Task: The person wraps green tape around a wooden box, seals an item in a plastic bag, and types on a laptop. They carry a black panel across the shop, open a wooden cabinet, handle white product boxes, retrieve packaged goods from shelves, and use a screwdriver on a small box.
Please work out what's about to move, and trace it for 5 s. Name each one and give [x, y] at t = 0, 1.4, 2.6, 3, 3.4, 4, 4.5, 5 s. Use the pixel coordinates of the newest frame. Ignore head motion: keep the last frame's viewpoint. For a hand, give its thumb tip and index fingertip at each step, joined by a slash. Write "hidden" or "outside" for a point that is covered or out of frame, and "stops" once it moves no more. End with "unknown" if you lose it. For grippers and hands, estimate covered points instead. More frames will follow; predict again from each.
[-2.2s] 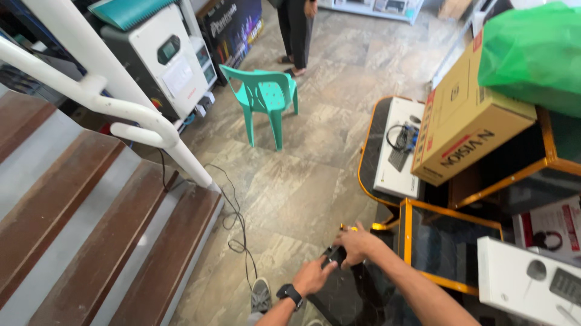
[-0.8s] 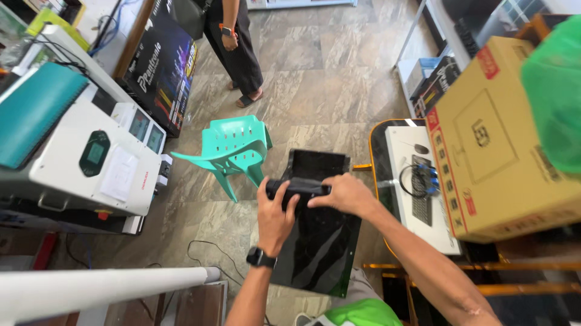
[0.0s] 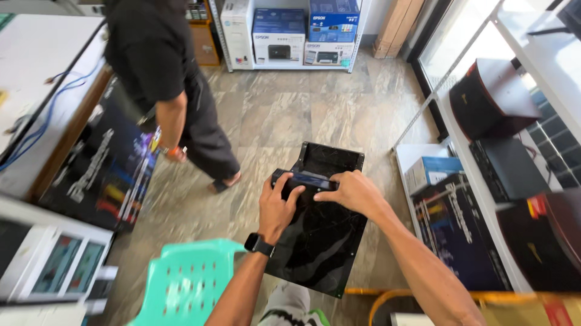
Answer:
black marble-patterned box with black trim: [318, 226] [249, 59] [92, 31] [69, 59] [45, 70] [13, 71] outside outside
left hand: [301, 188]/[290, 174] [223, 8]/[210, 6] outside outside outside outside [18, 7]/outside [165, 45]/[170, 57]
right hand: [318, 200]/[333, 182] [236, 16]/[236, 10] outside outside outside outside [6, 1]/outside [147, 54]/[147, 72]

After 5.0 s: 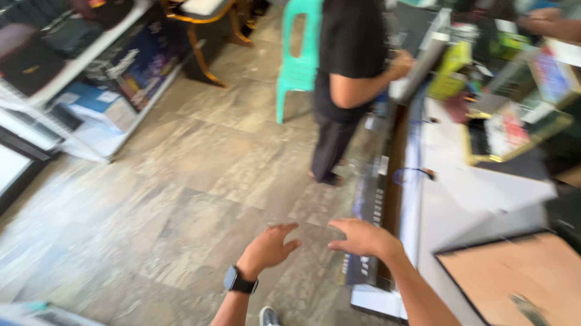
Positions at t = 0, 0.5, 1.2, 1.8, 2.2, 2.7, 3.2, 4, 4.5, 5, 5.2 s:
left hand: [300, 242]/[297, 224] [225, 189]/[223, 180] [217, 105]/[217, 104] [236, 30]/[234, 25] outside outside outside outside outside outside outside
right hand: [330, 246]/[331, 221] [245, 189]/[248, 173] [228, 106]/[230, 100] [248, 38]/[252, 39] [257, 3]/[259, 6] outside outside outside outside outside outside

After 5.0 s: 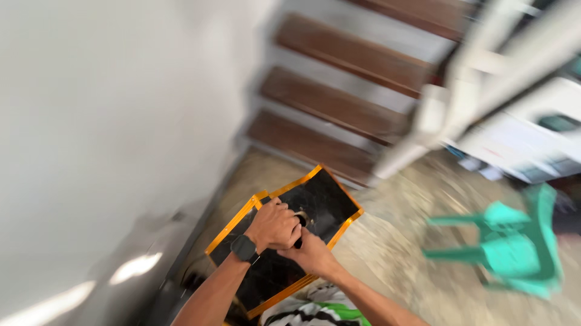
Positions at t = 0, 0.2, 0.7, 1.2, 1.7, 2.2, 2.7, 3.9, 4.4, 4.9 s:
black marble-patterned box with orange trim: [281, 240] [354, 239] [497, 321] outside outside outside outside outside outside outside
left hand: [297, 228]/[285, 230] [366, 234]/[354, 230] [514, 314]/[497, 301] outside outside outside outside outside outside outside
right hand: [281, 253]/[293, 239] [344, 248]/[353, 240] [476, 308]/[491, 306] outside outside outside outside outside outside outside

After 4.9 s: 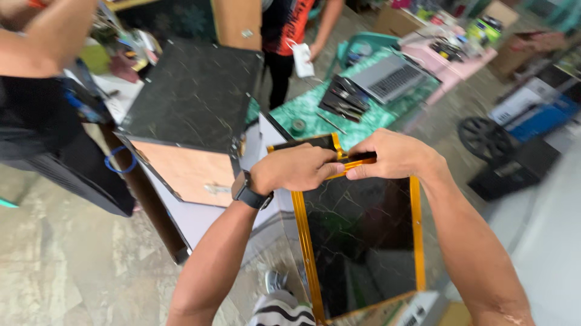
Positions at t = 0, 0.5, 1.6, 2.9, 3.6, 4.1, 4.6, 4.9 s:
black marble-patterned box with black trim: [195, 118] [195, 118] [151, 166] [192, 131] stops
black marble-patterned box with orange trim: [359, 231] [361, 202] [321, 164] [231, 136] stops
green tape roll: [298, 127] [298, 127] [298, 127] [298, 127] [293, 134] [294, 141] [312, 138] [319, 137]
left hand: [343, 168]/[330, 171] [281, 71]/[274, 63] [208, 93]/[173, 76] [327, 168]/[306, 116] [328, 149]/[308, 103] [330, 139]/[298, 100] [321, 132]/[294, 98] [309, 132]/[286, 101]
right hand: [351, 178]/[351, 161] [336, 160]/[343, 148] [254, 112]/[271, 105] [309, 151]/[307, 144] [293, 156]/[280, 139] [292, 158]/[278, 156] [308, 160]/[292, 148] [311, 161]/[297, 142]

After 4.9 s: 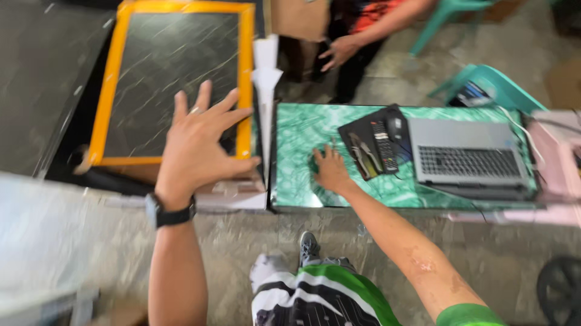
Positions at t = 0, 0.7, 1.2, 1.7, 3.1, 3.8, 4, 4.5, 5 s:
green tape roll: [316, 164] [341, 171] hidden hidden hidden hidden hidden hidden hidden
left hand: [252, 162]/[248, 110] [392, 220]/[404, 206] [574, 309]/outside outside outside outside outside outside outside
right hand: [315, 177]/[314, 148] [391, 216]/[397, 200] [555, 298]/[562, 286] outside outside outside outside outside outside

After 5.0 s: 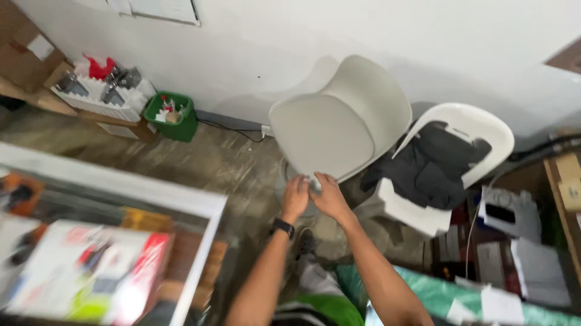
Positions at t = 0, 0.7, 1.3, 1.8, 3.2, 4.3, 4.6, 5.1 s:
left hand: [305, 178]/[304, 173] [276, 114]/[266, 107] [193, 93]/[186, 94] [113, 124]/[109, 126] [19, 156]/[7, 165] outside outside outside
right hand: [311, 195]/[317, 174] [285, 126]/[289, 106] [206, 100]/[205, 80] [116, 119]/[101, 104] [16, 150]/outside outside outside outside

